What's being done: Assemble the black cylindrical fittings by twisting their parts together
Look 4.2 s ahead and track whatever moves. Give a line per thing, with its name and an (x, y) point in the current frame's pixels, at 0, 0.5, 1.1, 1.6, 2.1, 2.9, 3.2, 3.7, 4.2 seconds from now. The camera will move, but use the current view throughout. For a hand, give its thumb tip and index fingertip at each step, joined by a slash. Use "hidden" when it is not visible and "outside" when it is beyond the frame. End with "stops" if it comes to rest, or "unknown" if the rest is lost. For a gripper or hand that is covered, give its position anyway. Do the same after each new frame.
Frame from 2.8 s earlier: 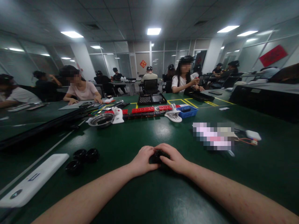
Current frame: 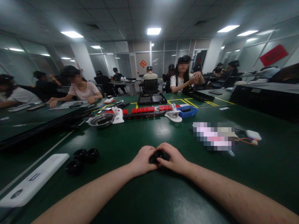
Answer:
black cylindrical fitting body: (154, 159) (147, 160) (86, 178) (85, 178) (78, 178) stops
black threaded ring cap: (161, 156) (160, 151) (160, 158) (160, 159) (151, 184) (79, 170) (78, 171) (74, 170) (78, 170)
left hand: (159, 166)/(160, 155) (151, 166)/(145, 160) (95, 176)/(88, 180) (95, 178)/(83, 182) (153, 190)/(153, 164) (89, 172)/(80, 166) (92, 171)/(82, 166) (87, 169)/(69, 161) (45, 157)/(69, 151)
right hand: (159, 158)/(157, 152) (161, 154)/(159, 147) (159, 160)/(158, 154) (160, 162)/(158, 156) (158, 188)/(146, 176) (157, 171)/(150, 161) (157, 171)/(150, 164) (156, 170)/(151, 165) (99, 168)/(109, 154)

